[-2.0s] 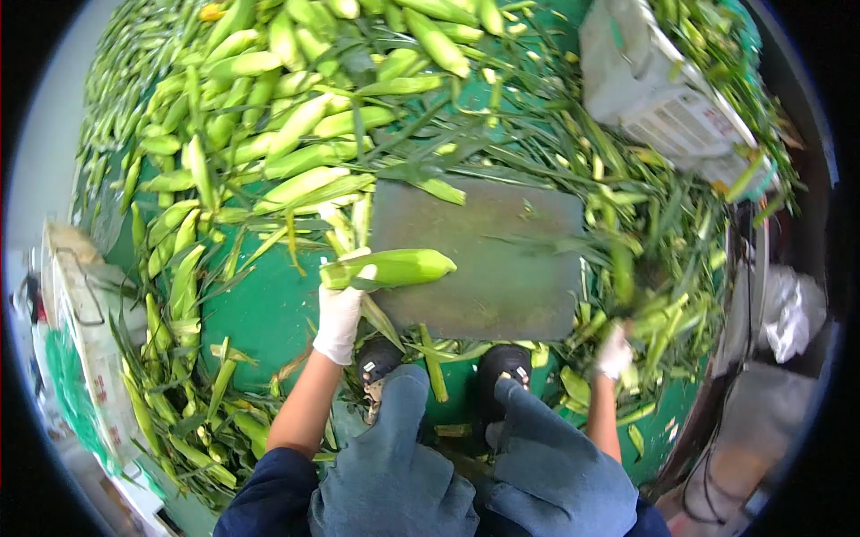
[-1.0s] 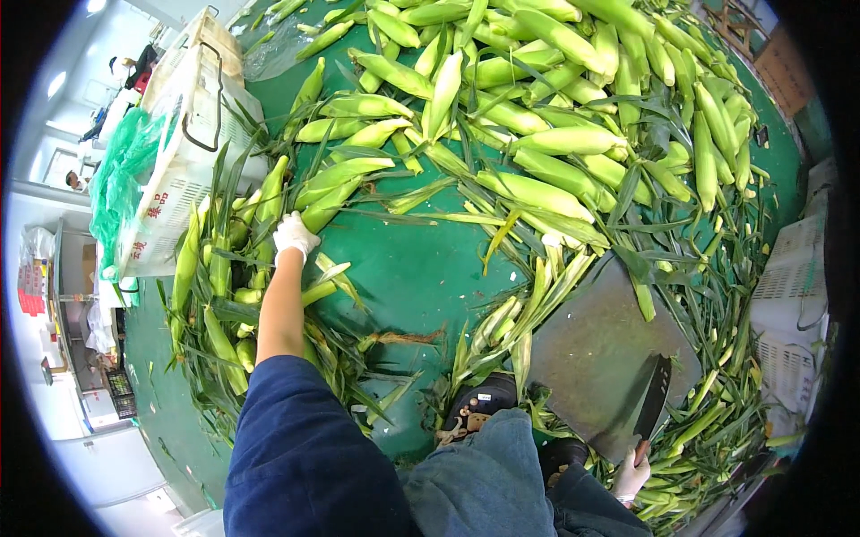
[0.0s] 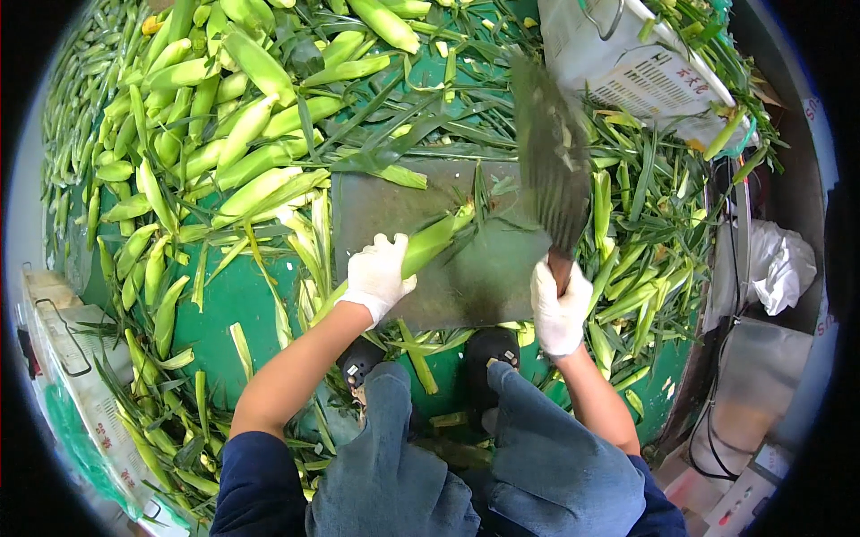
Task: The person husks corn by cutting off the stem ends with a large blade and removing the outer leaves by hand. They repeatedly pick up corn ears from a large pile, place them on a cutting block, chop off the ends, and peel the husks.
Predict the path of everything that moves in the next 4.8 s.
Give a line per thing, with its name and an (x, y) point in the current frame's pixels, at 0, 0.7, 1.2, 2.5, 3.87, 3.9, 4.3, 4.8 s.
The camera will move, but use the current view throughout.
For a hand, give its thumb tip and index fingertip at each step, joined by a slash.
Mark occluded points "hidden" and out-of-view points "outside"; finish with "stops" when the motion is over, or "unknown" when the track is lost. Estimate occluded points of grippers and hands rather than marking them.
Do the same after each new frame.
cleaver with wooden handle: (551, 168) (645, 172) (493, 227) (572, 242) (563, 236) (566, 224) (626, 128) (608, 207)
green ear of corn: (419, 250) (428, 234) (424, 253) hidden hidden hidden hidden hidden
green ear of corn: (167, 315) (167, 315) (167, 315) (167, 315) (430, 207) (430, 206) (419, 208) (403, 235)
left hand: (414, 279)/(401, 241) (409, 228)/(400, 203) (378, 245)/(381, 249) (164, 78)/(168, 57) (404, 241)/(380, 211) (400, 249)/(379, 220) (359, 245)/(355, 225) (468, 293)/(458, 282)
right hand: (531, 272)/(539, 270) (600, 253)/(592, 266) (497, 281)/(500, 301) (587, 296)/(593, 296) (563, 301)/(567, 309) (566, 291)/(570, 299) (536, 210)/(540, 213) (588, 258)/(587, 271)

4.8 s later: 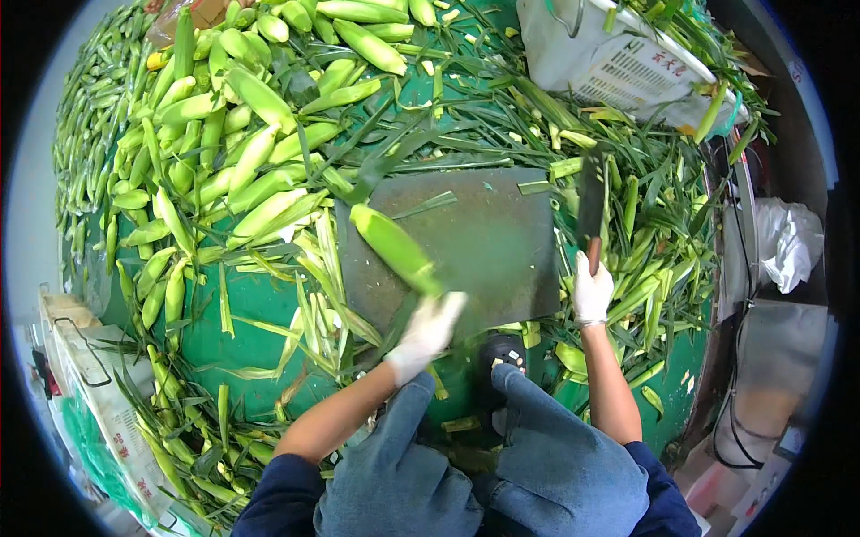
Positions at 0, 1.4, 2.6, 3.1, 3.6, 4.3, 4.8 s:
cleaver with wooden handle: (593, 201) (564, 189) (594, 236) (572, 236) (566, 237) (575, 160) (577, 203)
green ear of corn: (395, 248) (402, 238) (313, 168) hidden hidden hidden hidden
green ear of corn: (175, 295) (175, 295) (175, 295) (175, 295) (210, 306) (431, 243) (414, 236)
left hand: (458, 298)/(452, 289) (389, 238)/(386, 213) (265, 143)/(277, 137) (141, 225)/(140, 222) (228, 336)/(209, 332) (385, 281)/(382, 251) (459, 285)/(443, 265)
right hand: (578, 254)/(580, 268) (559, 276)/(568, 272) (599, 289)/(607, 279) (586, 289)/(592, 280) (573, 298)/(579, 277) (535, 249)/(540, 248) (569, 253)/(571, 267)

